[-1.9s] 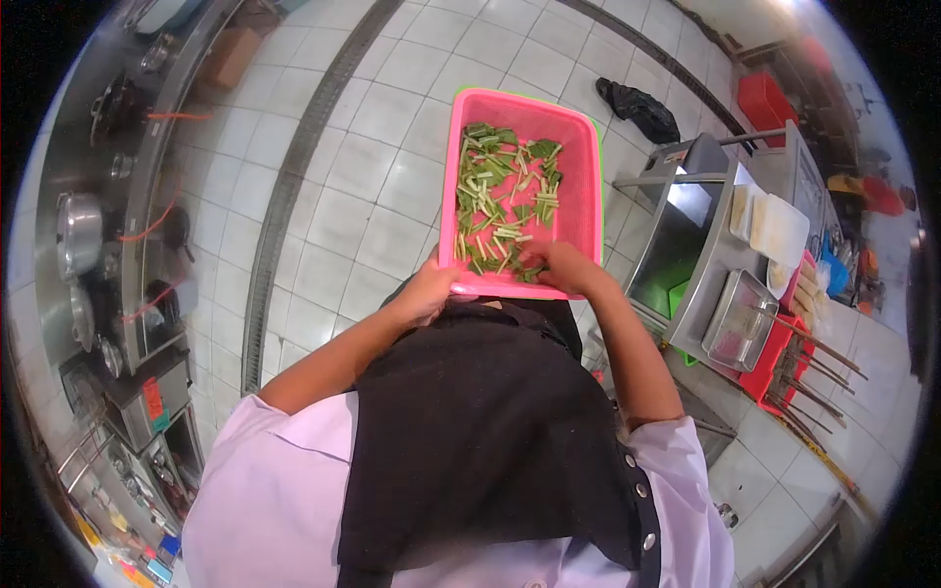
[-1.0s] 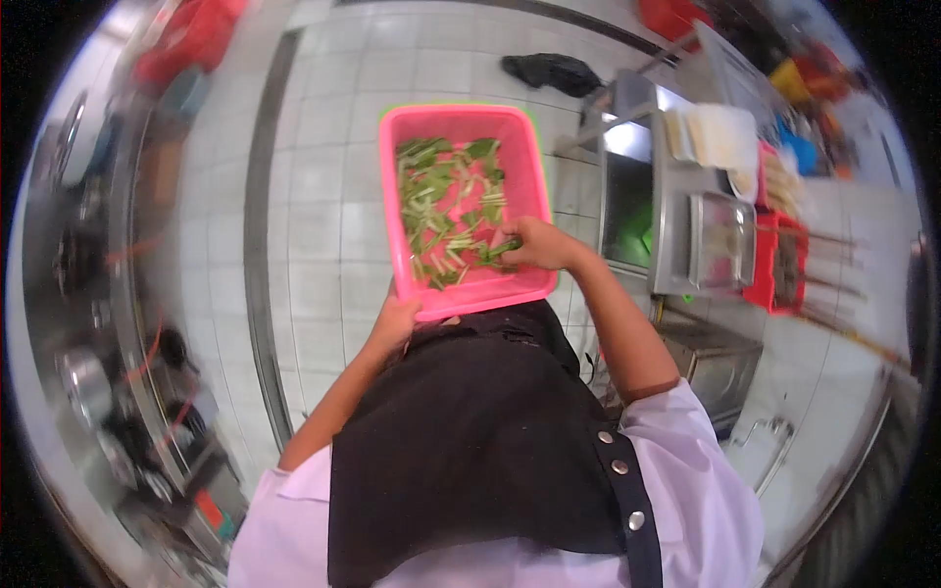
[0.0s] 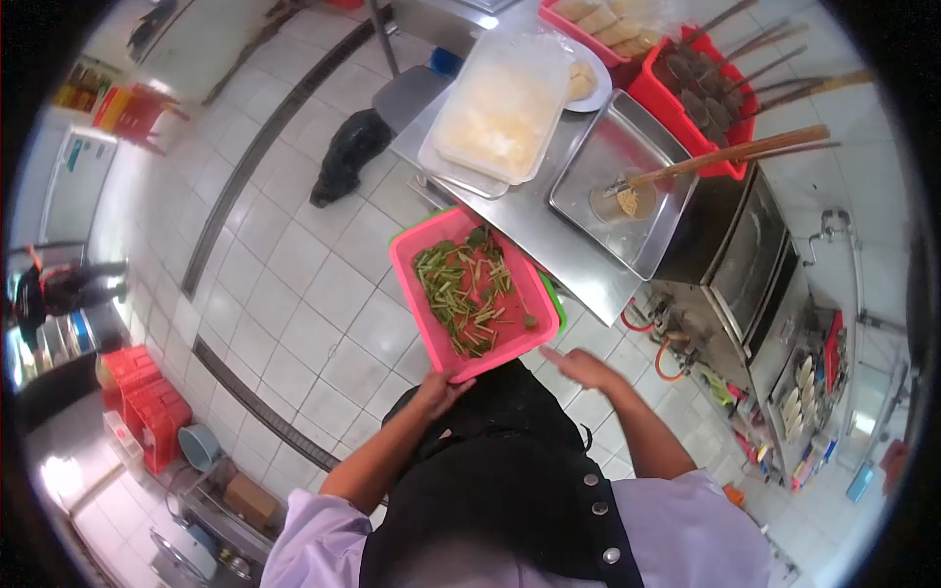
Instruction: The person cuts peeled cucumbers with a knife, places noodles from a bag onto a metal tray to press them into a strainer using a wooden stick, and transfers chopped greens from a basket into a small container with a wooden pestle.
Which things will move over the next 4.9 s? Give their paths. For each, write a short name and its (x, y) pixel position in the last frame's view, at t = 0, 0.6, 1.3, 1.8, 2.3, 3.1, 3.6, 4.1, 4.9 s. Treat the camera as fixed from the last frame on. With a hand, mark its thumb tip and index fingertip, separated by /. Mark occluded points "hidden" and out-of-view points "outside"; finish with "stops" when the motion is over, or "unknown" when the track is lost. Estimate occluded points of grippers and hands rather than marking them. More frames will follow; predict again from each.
pink plastic basket: (473, 293) (467, 310) (446, 295) (473, 282) (477, 279) (483, 277) stops
green plastic basket: (554, 301) (504, 252) (405, 248) (426, 236) (425, 241) (425, 251) (432, 244) stops
noodle strainer with wooden handle: hidden hidden hidden (725, 139) (733, 141) (649, 358) (505, 332) (412, 291) (396, 328)
left hand: (458, 369)/(457, 348) (394, 328)/(359, 316) (387, 328)/(387, 316) (447, 299)/(443, 295) (446, 298)/(448, 308) (456, 308)/(458, 314) (424, 311)/(420, 305) (398, 335)/(414, 319) (376, 364)/(381, 361)
right hand: (545, 343)/(567, 370) (522, 346)/(517, 356) (559, 335)/(558, 354) (765, 191)/(768, 193) (786, 149)/(778, 153) (768, 416)/(747, 411) (563, 370)/(553, 379) (387, 326)/(395, 318) (441, 305)/(439, 300)

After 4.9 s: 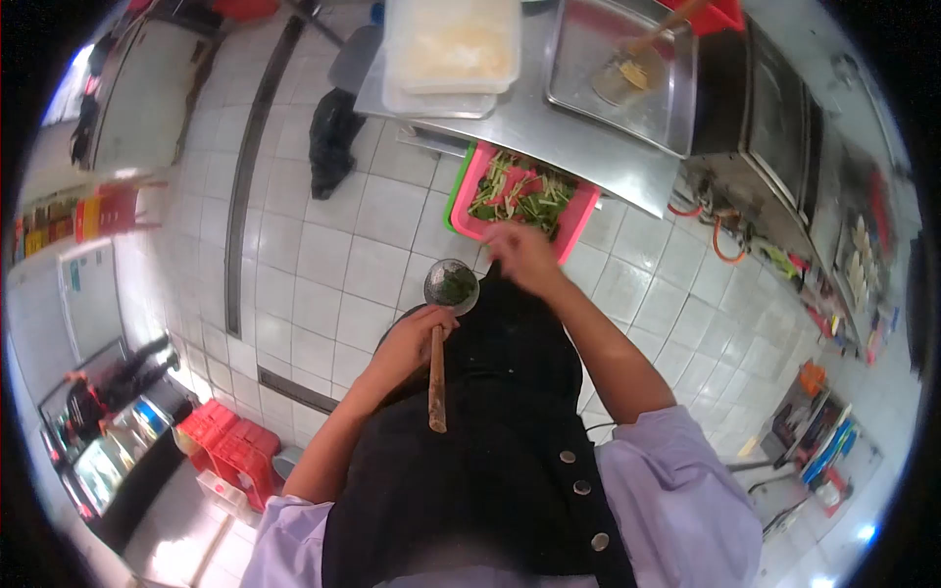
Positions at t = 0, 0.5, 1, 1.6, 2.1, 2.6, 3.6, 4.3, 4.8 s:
noodle strainer with wooden handle: (450, 290) (433, 299) (452, 282) (471, 253) (456, 290) (458, 283) (458, 287) (452, 293) (455, 276)
handful of chopped green leaves: (456, 285) (436, 292) (452, 279) (477, 245) (460, 282) (457, 276) (455, 281) (448, 286) (451, 269)
left hand: (441, 335)/(447, 329) (428, 335)/(431, 332) (445, 319)/(443, 316) (460, 286)/(471, 282) (444, 319)/(457, 314) (447, 313)/(457, 310) (449, 319)/(457, 315) (446, 323)/(452, 319) (448, 303)/(453, 301)
right hand: (490, 247)/(486, 243) (530, 233)/(513, 224) (542, 213)/(541, 208) (500, 252)/(492, 243) (531, 189)/(533, 188) (556, 198)/(551, 191) (556, 231)/(556, 231) (534, 223)/(533, 218) (547, 198)/(540, 201)

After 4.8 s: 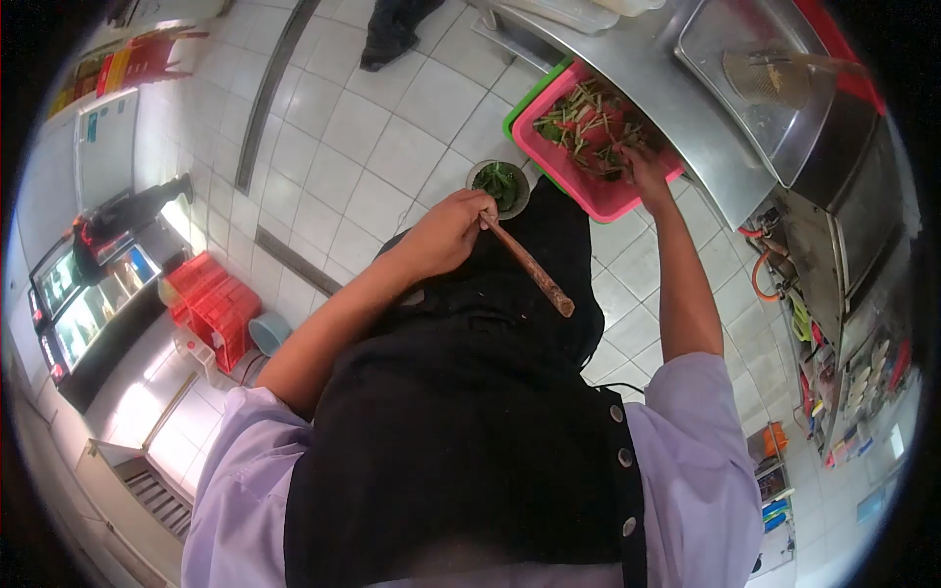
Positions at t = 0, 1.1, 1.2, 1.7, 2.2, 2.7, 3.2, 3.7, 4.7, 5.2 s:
noodle strainer with wooden handle: (497, 191) (503, 193) (505, 190) (497, 184) (488, 192) (482, 193) (472, 193) (465, 187) (462, 182) (474, 184)
handful of chopped green leaves: (497, 184) (508, 189) (505, 187) (497, 179) (489, 188) (483, 188) (473, 189) (464, 181) (461, 178) (472, 179)
left hand: (480, 221)/(487, 220) (492, 232)/(487, 233) (493, 230)/(481, 233) (484, 239)/(474, 242) (476, 241)/(466, 247) (470, 243)/(464, 243) (471, 247)/(459, 244) (469, 240)/(457, 237) (462, 228)/(458, 233) (471, 235)/(462, 232)
right hand: (621, 148)/(613, 148) (519, 206)/(503, 170) (521, 204)/(505, 169) (557, 127)/(557, 125) (559, 129)/(560, 123) (577, 109)/(579, 102) (618, 106)/(625, 98) (619, 103)/(626, 93) (599, 107)/(610, 97) (599, 85)/(610, 72)

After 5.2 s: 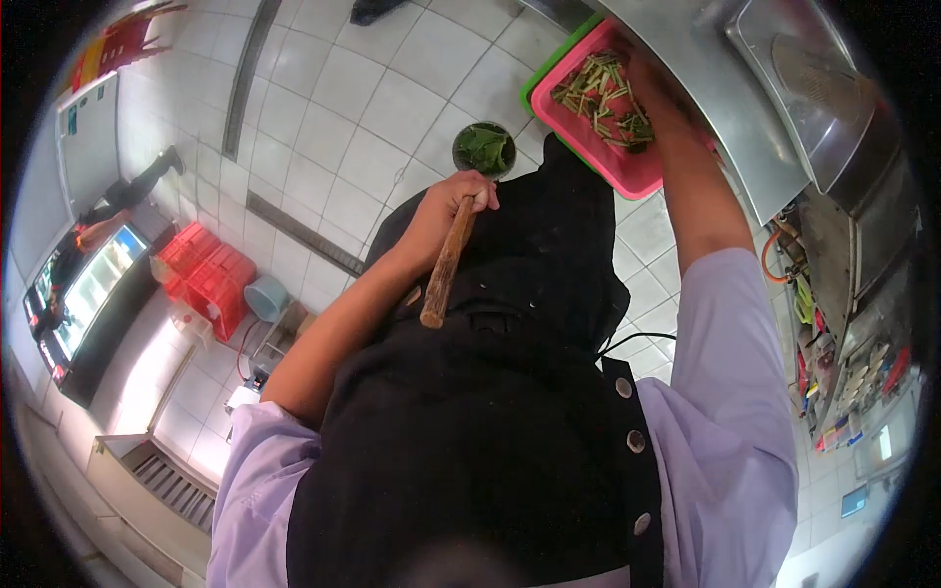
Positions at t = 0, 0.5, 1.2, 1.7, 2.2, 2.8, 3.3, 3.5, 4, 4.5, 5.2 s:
noodle strainer with wooden handle: (484, 153) (484, 151) (523, 147) (498, 162) (490, 157) stops
handful of chopped green leaves: (482, 147) (483, 146) (512, 154) (498, 158) stops
left hand: (481, 208)/(470, 206) (474, 209)/(473, 208) (509, 215)/(508, 211) (498, 212)/(494, 206) (494, 210)/(486, 203) (481, 211)/(484, 206) (477, 211)/(486, 208) (478, 210)/(486, 206) (495, 212)/(481, 207) (488, 212)/(486, 209) (487, 212)/(487, 210)
right hand: (618, 46)/(631, 33) (625, 54)/(637, 42) (517, 155)/(516, 142) (658, 119)/(666, 112) (637, 111)/(638, 105) (643, 118)/(636, 111) (641, 107)/(646, 104) (651, 104)/(659, 101) (627, 138)/(626, 130) (628, 135)/(620, 120) (605, 143)/(609, 134)

